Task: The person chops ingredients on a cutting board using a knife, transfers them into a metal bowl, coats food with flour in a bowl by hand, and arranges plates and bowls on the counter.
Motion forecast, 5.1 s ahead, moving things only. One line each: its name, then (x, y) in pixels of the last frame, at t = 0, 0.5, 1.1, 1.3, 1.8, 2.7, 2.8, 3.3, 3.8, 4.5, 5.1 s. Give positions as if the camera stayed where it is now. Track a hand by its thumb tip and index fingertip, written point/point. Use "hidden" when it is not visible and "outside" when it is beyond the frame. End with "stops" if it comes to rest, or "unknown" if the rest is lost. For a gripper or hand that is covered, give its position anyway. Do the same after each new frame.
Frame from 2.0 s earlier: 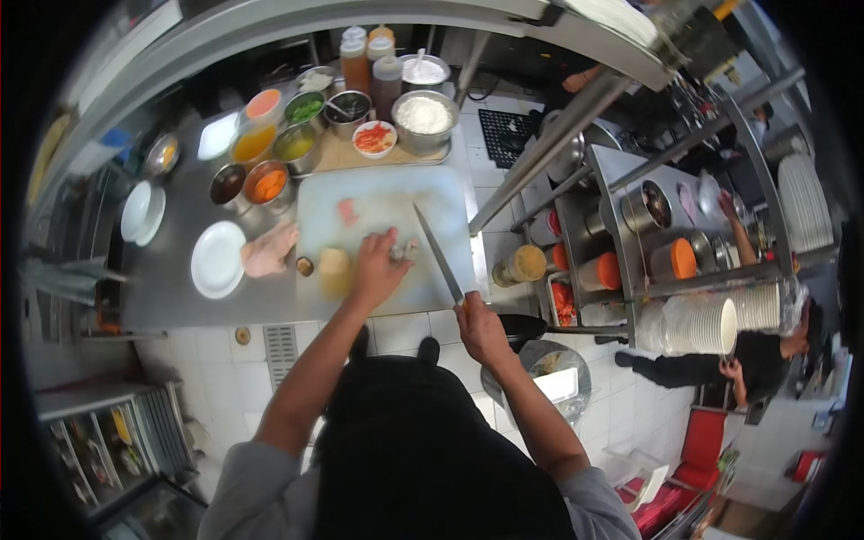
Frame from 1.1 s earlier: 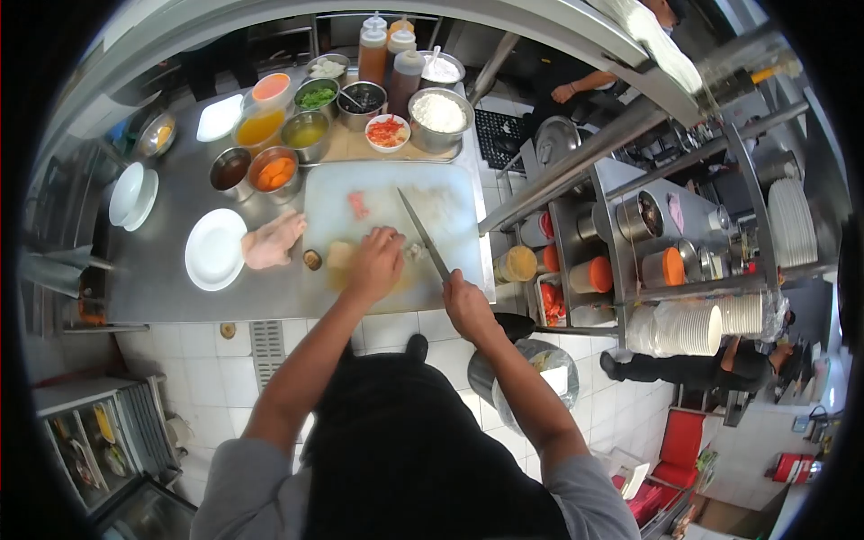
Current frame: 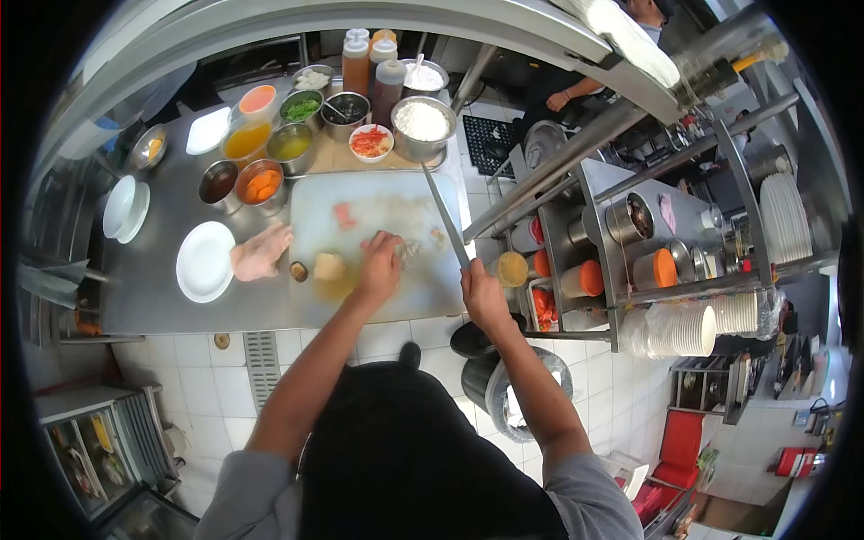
chef's knife with orange handle: (456, 243) (455, 253) (429, 265) (427, 267) (423, 267) (420, 266) (419, 275) (384, 284) (436, 271) (444, 255) (414, 248)
pink crab stick pieces: (344, 215) (344, 215) (344, 215) (344, 215) (344, 215) (344, 215) (344, 215) (344, 215) (356, 210) (372, 204) (393, 234)
small pink crab stick piece: (365, 246) (365, 246) (365, 246) (365, 246) (365, 246) (365, 246) (365, 246) (366, 247) (404, 233) (404, 233) hidden
left hand: (396, 257)/(404, 244) (417, 256)/(418, 239) (393, 267)/(392, 249) (392, 259)/(393, 247) (379, 260)/(379, 250) (324, 280)/(329, 250) (326, 280)/(330, 249) (338, 295)/(336, 268) (344, 225)/(348, 194) (372, 218)/(382, 200) (328, 293)/(331, 264)
right hand: (464, 271)/(473, 273) (462, 284)/(472, 286) (439, 293)/(449, 293) (437, 294)/(447, 293) (437, 295)/(447, 295) (437, 303)/(446, 303) (435, 306)/(444, 305) (402, 312)/(412, 308) (442, 307)/(452, 306) (443, 289)/(453, 289) (422, 284)/(431, 280)

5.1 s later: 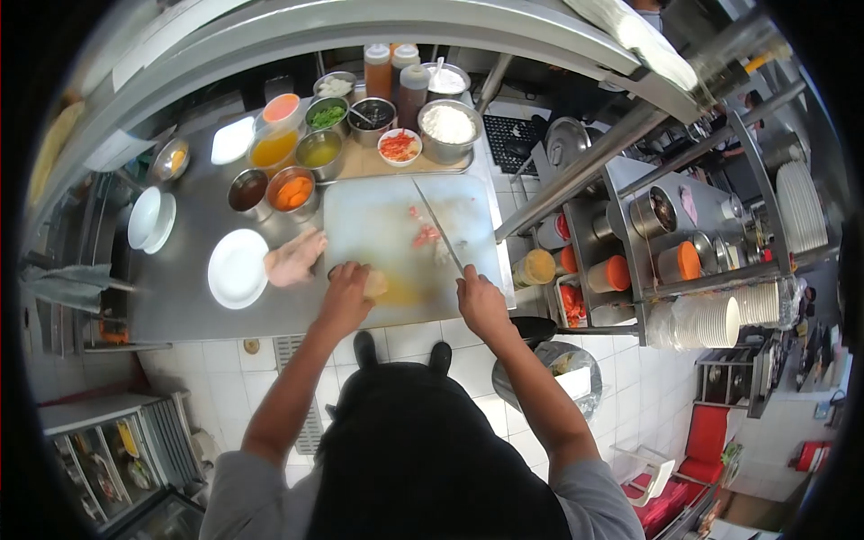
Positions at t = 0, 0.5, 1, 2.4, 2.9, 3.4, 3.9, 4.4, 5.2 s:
chef's knife with orange handle: (450, 248) (428, 287) (413, 282) (443, 277) (421, 273) (409, 276) (404, 266) (395, 286) (408, 283)
beige food block: (374, 283) (394, 274) (394, 278) (401, 268) (399, 270) (399, 273) (389, 270) (400, 264) (406, 255)
left hand: (367, 295)/(369, 267) (385, 282)/(387, 271) (389, 280)/(388, 270) (389, 280)/(397, 250) (395, 283)/(392, 264) (392, 285)/(389, 265) (376, 284)/(374, 266) (367, 285)/(361, 273) (332, 279)/(326, 262)
right hand: (458, 284)/(467, 279) (448, 321)/(456, 316) (430, 308)/(437, 302) (457, 311)/(466, 310) (434, 303)/(441, 300) (424, 305)/(430, 300) (420, 302)/(426, 295) (414, 314)/(420, 306) (427, 308)/(434, 301)

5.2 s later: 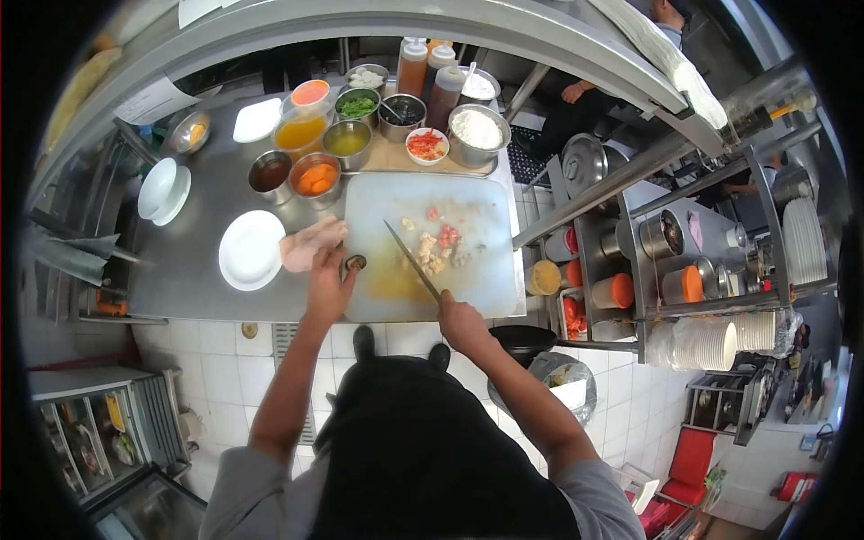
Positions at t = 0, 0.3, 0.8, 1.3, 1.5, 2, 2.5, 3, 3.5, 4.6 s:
chef's knife with orange handle: (427, 281) (422, 280) (428, 266) (433, 274) (433, 280) (439, 288) (432, 284) (432, 285) (432, 284) (457, 309)
brown mushroom: (355, 263) (355, 264) (362, 264) (385, 252) (392, 251) (401, 246) (401, 245) (398, 245) (398, 242) (405, 243)
left hand: (351, 270)/(347, 252) (356, 276)/(351, 261) (362, 275)/(359, 263) (381, 248)/(377, 243) (388, 255)/(391, 247) (397, 247)/(397, 242) (393, 249)/(394, 244) (391, 251)/(393, 245) (386, 252)/(389, 242) (396, 253)/(415, 238)
right hand: (444, 308)/(450, 301) (438, 311)/(443, 303) (434, 293)/(440, 290) (447, 312)/(454, 307) (447, 315)/(453, 308) (456, 323)/(463, 315) (452, 321)/(458, 311) (451, 319)/(457, 311) (452, 317)/(456, 309) (461, 356)/(468, 342)

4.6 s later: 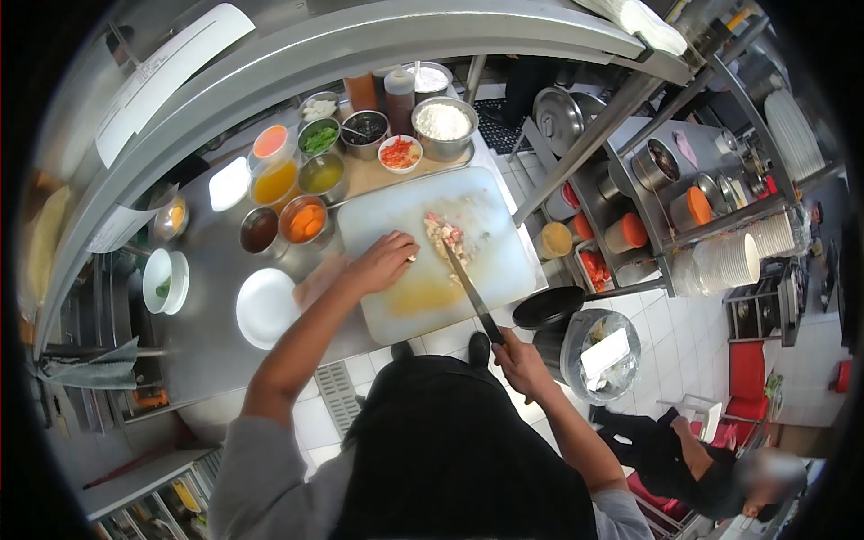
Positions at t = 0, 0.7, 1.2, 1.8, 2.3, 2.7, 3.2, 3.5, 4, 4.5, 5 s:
chef's knife with orange handle: (479, 305) (431, 286) (428, 287) (419, 295) (419, 292) (416, 294) (415, 303) (427, 295) (434, 302) (445, 312) (464, 323)
left hand: (404, 269)/(418, 249) (402, 272)/(400, 260) (396, 275)/(396, 266) (391, 272)/(391, 267) (388, 276)/(388, 268) (385, 277)/(384, 272) (378, 285)/(377, 276) (391, 284)/(388, 271) (386, 282)/(383, 268) (407, 283)/(408, 258) (435, 321)/(443, 286)
right hand: (496, 348)/(499, 332) (444, 318)/(452, 311) (442, 323)/(449, 315) (432, 327)/(440, 321) (433, 328)/(441, 322) (431, 329)/(438, 323) (432, 339)/(440, 331) (444, 334)/(452, 325) (448, 335)/(456, 327) (454, 337)/(455, 341) (473, 350)/(485, 335)

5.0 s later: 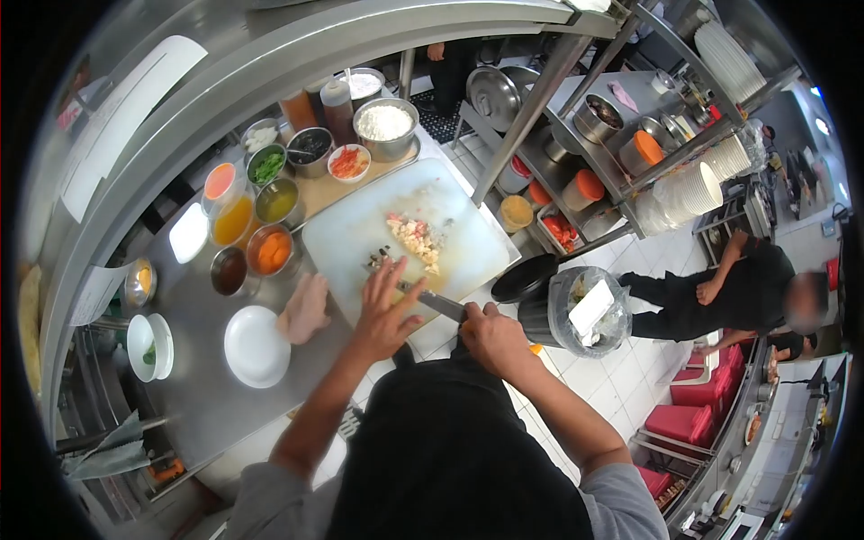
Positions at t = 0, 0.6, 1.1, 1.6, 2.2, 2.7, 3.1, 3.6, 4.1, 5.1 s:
chef's knife with orange handle: (451, 309) (480, 309) (514, 304) (626, 366) (686, 348) (696, 322) (679, 303) (668, 304) (699, 303) (633, 353)
red onion: hidden hidden hidden hidden hidden hidden hidden (619, 200) (695, 251) (544, 395)
left hand: (424, 314)/(422, 278) (421, 303)/(425, 274) (373, 274)/(373, 261) (503, 361)/(502, 355) (624, 318)/(621, 320) (650, 254)/(645, 245) (629, 214)/(629, 204) (619, 200)/(618, 192) (696, 251)/(690, 245) (548, 397)/(531, 402)
right hand: (467, 333)/(475, 315) (503, 341)/(512, 320) (531, 336)/(538, 315) (627, 377)/(621, 376) (687, 355)/(684, 358) (699, 329)/(697, 330) (683, 307)/(681, 308) (676, 308)/(673, 310) (705, 309)/(703, 312) (646, 360)/(636, 353)

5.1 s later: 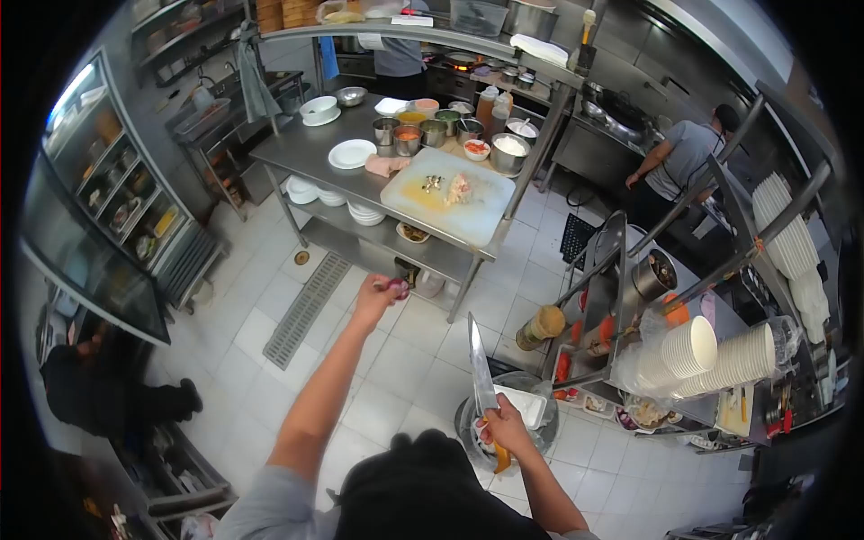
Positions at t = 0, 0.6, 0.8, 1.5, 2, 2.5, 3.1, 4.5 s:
chef's knife with orange handle: (485, 389) (439, 229) (424, 203) (411, 205) (411, 195) (460, 245) (449, 230) (424, 214)
red onion: (398, 288) (411, 189) (412, 182) (411, 171) (408, 174) (426, 174) (430, 17) hidden
cut piece of red onion: hidden hidden hidden hidden (402, 139) (402, 139) (402, 139) (412, 189)
left hand: (399, 288)/(389, 279) (414, 187)/(408, 182) (408, 181)/(408, 175) (408, 176)/(410, 168) (409, 178)/(410, 172) (425, 180)/(428, 173) (433, 17)/(435, 10) (407, 183)/(414, 177)
right hand: (487, 410)/(489, 402) (438, 249)/(445, 247) (422, 226)/(430, 221) (402, 222)/(412, 220) (404, 210)/(412, 211) (454, 255)/(456, 263) (443, 244)/(445, 251) (421, 231)/(428, 230)

